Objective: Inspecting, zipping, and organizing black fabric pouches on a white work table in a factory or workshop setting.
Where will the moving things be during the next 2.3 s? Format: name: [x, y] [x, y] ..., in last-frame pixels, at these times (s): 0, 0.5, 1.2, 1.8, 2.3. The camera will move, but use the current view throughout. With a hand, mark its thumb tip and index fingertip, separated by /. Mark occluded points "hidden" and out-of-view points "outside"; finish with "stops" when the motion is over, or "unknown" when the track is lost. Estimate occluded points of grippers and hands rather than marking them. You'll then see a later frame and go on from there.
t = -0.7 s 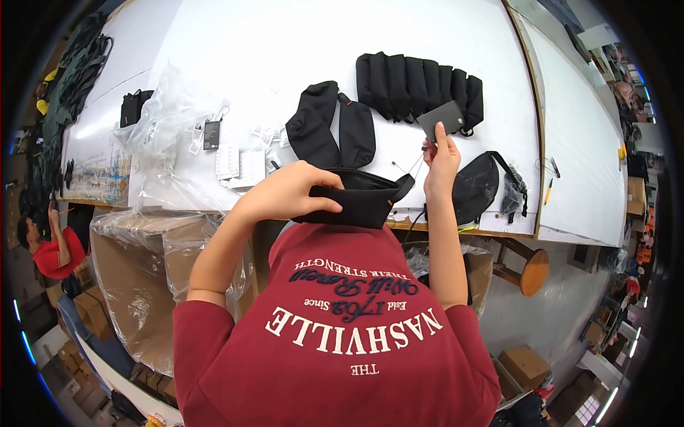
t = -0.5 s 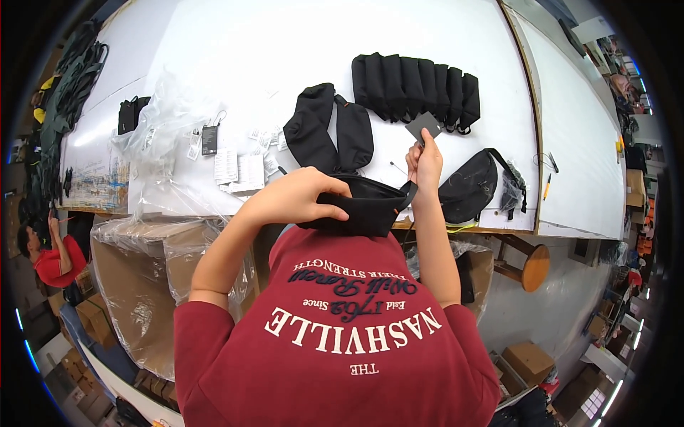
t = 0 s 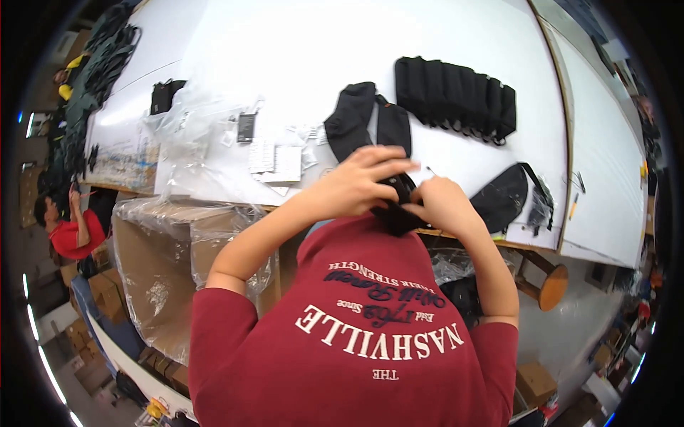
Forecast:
black zippered fabric pouch: [398, 208] [381, 192] [366, 141] [385, 165] [405, 190]
small white desiccant packet: [298, 132] [302, 132] [311, 114] hidden hidden
left hand: [383, 204]/[387, 195] [305, 131]/[293, 125] [344, 134]/[328, 104] [385, 174]/[390, 151] [406, 193]/[411, 172]
right hand: [405, 205]/[417, 204] [402, 215]/[412, 211] [392, 178]/[394, 168] [443, 155]/[431, 143] [452, 147]/[458, 147]

